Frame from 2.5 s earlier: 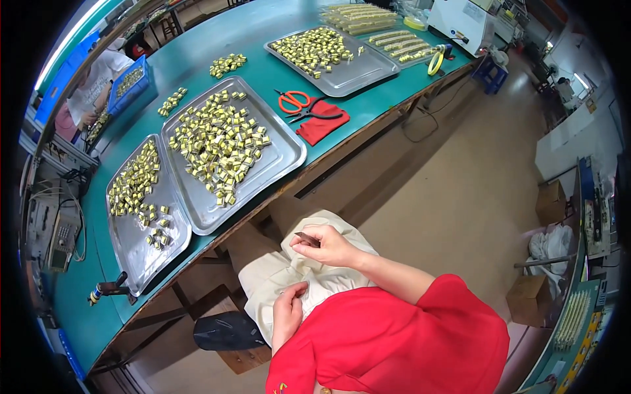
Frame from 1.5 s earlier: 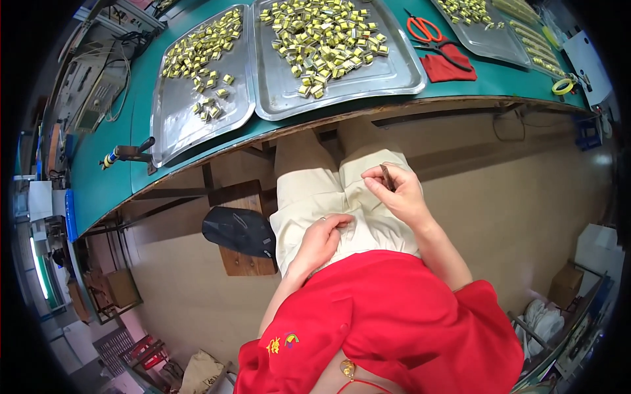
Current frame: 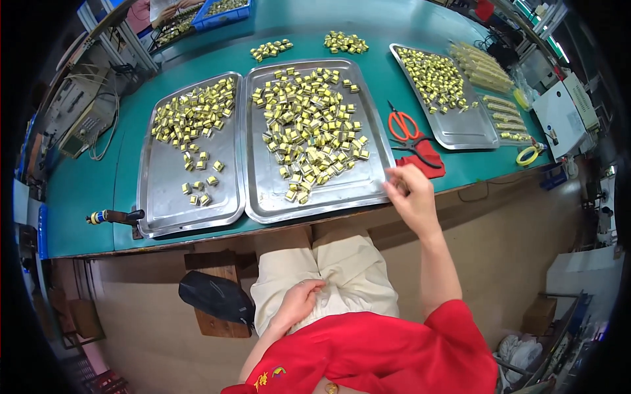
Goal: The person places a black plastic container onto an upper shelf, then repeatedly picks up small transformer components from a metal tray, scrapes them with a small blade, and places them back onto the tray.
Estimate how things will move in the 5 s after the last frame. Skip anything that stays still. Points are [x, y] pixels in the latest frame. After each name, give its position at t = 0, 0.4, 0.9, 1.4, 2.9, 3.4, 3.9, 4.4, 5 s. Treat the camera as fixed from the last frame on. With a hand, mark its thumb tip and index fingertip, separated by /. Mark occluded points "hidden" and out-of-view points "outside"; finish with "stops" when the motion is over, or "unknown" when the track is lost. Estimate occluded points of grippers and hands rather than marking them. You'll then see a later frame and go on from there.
small dark metal blade: [402, 184] [381, 157] [350, 102] [350, 115] [334, 132] [336, 127] [345, 115] [342, 121] [341, 120]
small yellow transformer: hidden [368, 154] [316, 103] [312, 122] [301, 123] [300, 123] [314, 127] stops
left hand: [309, 293]/[322, 284] [292, 267]/[313, 258] [307, 118]/[307, 90] [303, 133]/[306, 113] [300, 127]/[303, 115] [300, 129]/[302, 116] [305, 129]/[312, 123] [303, 128]/[315, 131] [304, 128]/[317, 132]
right hand: [386, 186]/[390, 173] [374, 162]/[380, 148] [320, 112]/[318, 93] [321, 131]/[315, 111] [327, 141]/[323, 123] [328, 133]/[329, 124] [323, 133]/[323, 124] [319, 136]/[313, 119] [318, 137]/[312, 117]

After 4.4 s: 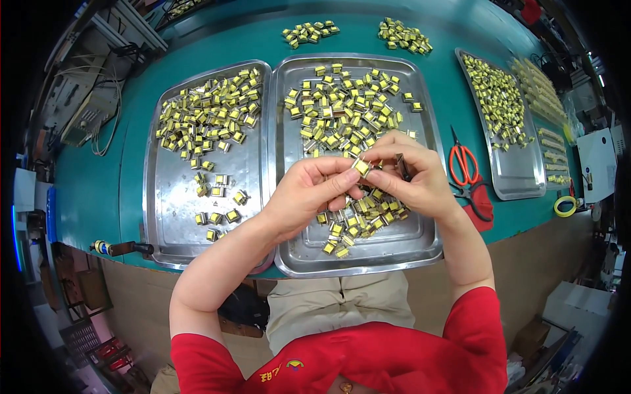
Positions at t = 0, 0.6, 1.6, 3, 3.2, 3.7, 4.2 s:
small dark metal blade: [402, 167] [403, 168] [380, 181] hidden [385, 166] [389, 168] [394, 170]
small yellow transformer: [361, 167] [361, 169] [312, 169] [312, 171] [306, 170] [312, 166] [319, 177]
left hand: [351, 171]/[365, 171] [353, 171]/[368, 175] [350, 172]/[339, 148] [350, 167]/[345, 144] [314, 138]/[321, 127] [348, 166]/[341, 156] [353, 179]/[352, 158]
right hand: [371, 181]/[366, 158] [369, 183]/[365, 158] [380, 183]/[378, 172] [380, 160]/[380, 146] [380, 171]/[378, 155] [385, 154]/[386, 144] [377, 181]/[375, 160]

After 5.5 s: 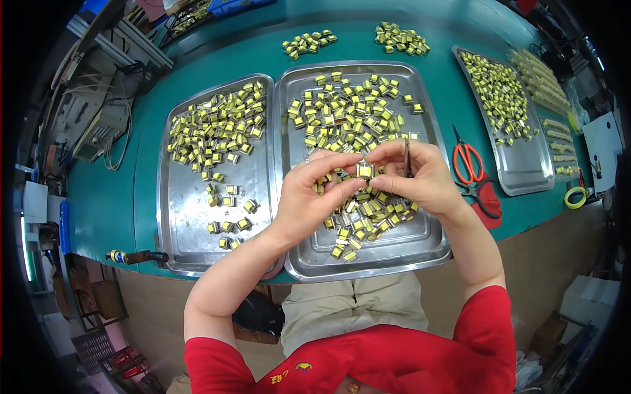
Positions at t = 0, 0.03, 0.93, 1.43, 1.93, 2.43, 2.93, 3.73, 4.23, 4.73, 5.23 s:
small dark metal blade: [407, 160] [408, 160] [394, 167] [381, 158] [378, 173] hidden hidden hidden hidden hidden hidden
small yellow transformer: [365, 170] [365, 171] [344, 159] [345, 161] [356, 169] [359, 176] [360, 176] [359, 176] [356, 175] [361, 180] [361, 182]
left hand: [358, 186]/[359, 159] [358, 186]/[361, 159] [349, 171]/[353, 147] [350, 172]/[353, 147] [346, 171]/[361, 149] [352, 177]/[366, 159] [352, 178]/[366, 160] [352, 177]/[363, 163] [342, 167]/[362, 161] [350, 174]/[369, 169] [350, 175]/[370, 171]
right hand: [375, 185]/[369, 160] [375, 185]/[368, 159] [379, 188]/[373, 160] [379, 173]/[378, 153] [366, 185]/[391, 169] [364, 188]/[396, 177] [364, 189]/[397, 182] [365, 187]/[397, 181] [362, 191]/[400, 179] [360, 196]/[391, 177] [360, 194]/[390, 181]

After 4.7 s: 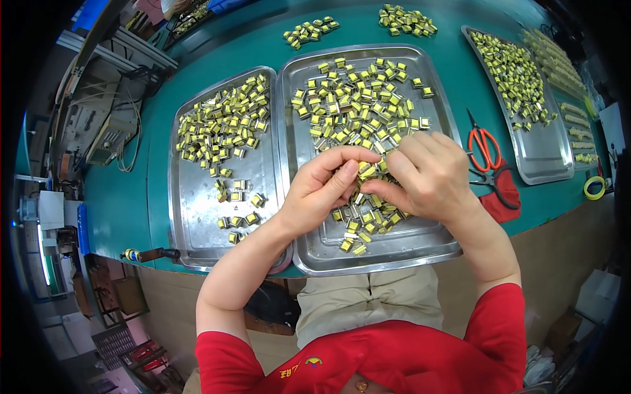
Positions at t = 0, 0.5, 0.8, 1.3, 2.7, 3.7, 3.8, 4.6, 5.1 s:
small dark metal blade: hidden hidden hidden hidden hidden hidden [381, 154] [423, 144] [421, 152]
small yellow transformer: hidden hidden hidden hidden hidden hidden hidden [318, 182] [331, 174]
small yellow transformer: [368, 170] [368, 172] [367, 171] [363, 161] [365, 159] [353, 155] [356, 155] [337, 159] [345, 166]
small yellow transformer: hidden hidden hidden hidden hidden hidden hidden [387, 149] [377, 164]
left hand: [355, 165]/[377, 158] [356, 165]/[377, 160] [353, 164]/[372, 156] [353, 165]/[363, 144] [355, 168]/[361, 145] [341, 157]/[360, 136] [341, 154]/[362, 137] [333, 144]/[348, 140] [371, 181]/[374, 152]

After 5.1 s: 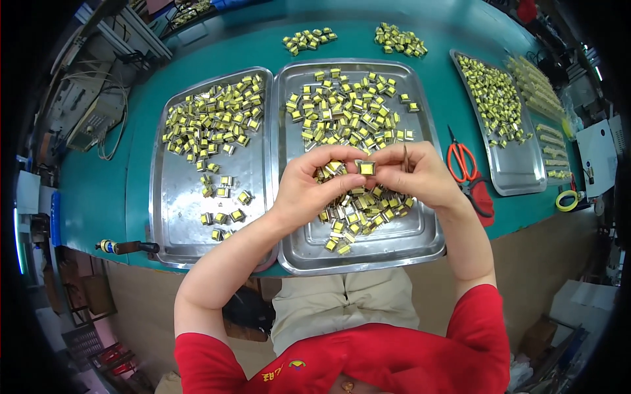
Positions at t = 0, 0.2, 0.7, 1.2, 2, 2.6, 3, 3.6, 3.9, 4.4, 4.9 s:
small dark metal blade: [406, 160] [404, 152] [426, 262] [395, 304] [398, 300] [422, 297] [428, 296] [439, 298] [435, 305] stops
small yellow transformer: [321, 174] [321, 168] [334, 267] [335, 310] [342, 308] [377, 303] [386, 300] hidden hidden hidden hidden
small yellow transformer: hidden hidden hidden [338, 307] [345, 304] [383, 300] [392, 298] [389, 300] stops
small yellow transformer: [335, 168] [336, 162] [346, 260] [345, 304] [352, 300] [392, 297] [400, 295] [400, 293] [397, 295] [394, 298] [394, 300]
small yellow transformer: [366, 168] [366, 161] [383, 257] [368, 301] [374, 301] [407, 298] [414, 298] [417, 293] [417, 299] [411, 300] [410, 299]
left hand: [358, 183]/[364, 157] [358, 173]/[364, 153] [375, 276]/[374, 255] [365, 314]/[364, 299] [369, 312]/[370, 299] [403, 306]/[408, 291] [410, 305]/[416, 291] [410, 302]/[418, 286] [411, 309]/[417, 290] stops
right hand: [378, 170]/[366, 166] [376, 173]/[366, 156] [388, 271]/[385, 245] [372, 309]/[370, 292] [381, 306]/[378, 292] [410, 303]/[425, 295] [418, 302]/[435, 299] [421, 297]/[420, 284] [425, 300]/[424, 277] [419, 304]/[423, 287] [421, 300]/[427, 290]

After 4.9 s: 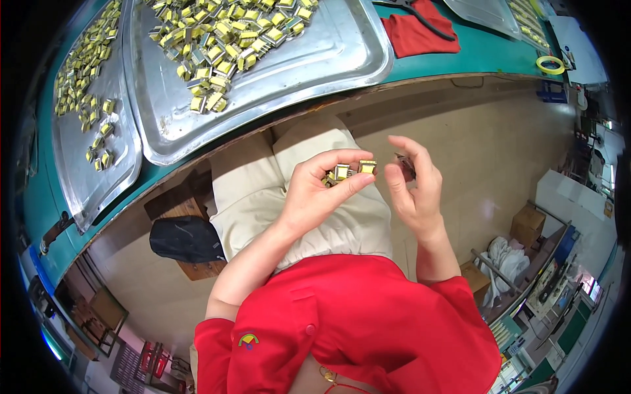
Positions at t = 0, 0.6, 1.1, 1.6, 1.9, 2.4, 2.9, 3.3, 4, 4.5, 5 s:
small dark metal blade: [405, 166] [386, 167] [385, 169] [386, 170] [391, 170] [390, 173] [398, 153] [388, 152] [386, 154] [390, 134] [380, 109]
small yellow transformer: [330, 178] [329, 179] [328, 179] [328, 180] [330, 179] [313, 172] hidden hidden hidden hidden hidden
small yellow transformer: [342, 172] [340, 175] [339, 175] [339, 175] [341, 174] [325, 165] hidden hidden hidden hidden hidden
small yellow transformer: [367, 167] [367, 170] [366, 170] [367, 171] [367, 169] [352, 161] [106, 117] stops
left hand: [368, 179]/[368, 157] [366, 185]/[369, 163] [366, 183]/[364, 161] [365, 185]/[364, 162] [366, 182]/[367, 162] [352, 174]/[356, 152] [106, 135]/[96, 119] [132, 172]/[114, 168] [160, 182]/[137, 176] [155, 200]/[129, 186] [204, 151]/[193, 140]
right hand: [383, 166]/[389, 150] [375, 171]/[394, 165] [374, 170]/[399, 175] [375, 171]/[396, 176] [380, 170]/[392, 170] [369, 168]/[372, 156] [378, 147]/[377, 145] [369, 147]/[368, 144] [363, 147]/[363, 146] [359, 118]/[373, 97] [354, 94]/[360, 71]

